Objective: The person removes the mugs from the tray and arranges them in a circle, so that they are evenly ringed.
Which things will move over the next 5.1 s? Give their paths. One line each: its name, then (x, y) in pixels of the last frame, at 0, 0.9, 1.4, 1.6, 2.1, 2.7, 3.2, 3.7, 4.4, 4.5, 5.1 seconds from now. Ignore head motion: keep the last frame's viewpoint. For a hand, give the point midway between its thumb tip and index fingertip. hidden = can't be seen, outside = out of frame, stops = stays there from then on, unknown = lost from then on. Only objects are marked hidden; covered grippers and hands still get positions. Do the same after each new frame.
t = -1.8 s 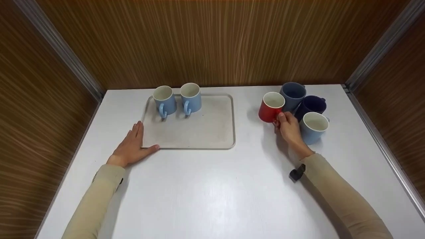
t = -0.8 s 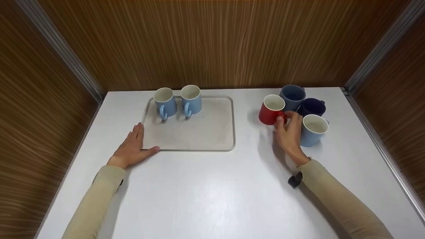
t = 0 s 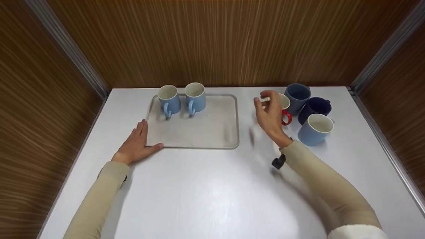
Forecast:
light blue mug: (195, 98) (195, 98) (195, 98) (195, 97) (195, 97) (196, 100) (207, 102) (225, 109) (250, 115) (253, 116) (265, 126)
right hand: (261, 95) (210, 95) (199, 105) (196, 107) (194, 110) (203, 111) (218, 113) (237, 120) (265, 126) (268, 127) (282, 134)

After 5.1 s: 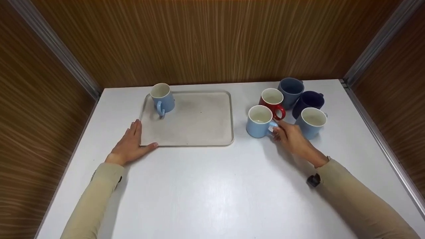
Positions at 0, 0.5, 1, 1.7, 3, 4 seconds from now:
light blue mug: (260, 121) (266, 121) (269, 122) stops
right hand: (276, 129) (282, 128) (290, 121) (291, 116) (167, 107) (165, 110)

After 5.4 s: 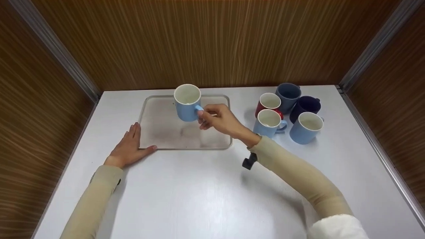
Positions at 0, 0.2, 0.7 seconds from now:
light blue mug: (188, 102) (197, 108) (215, 116)
right hand: (202, 115) (211, 120) (232, 127)

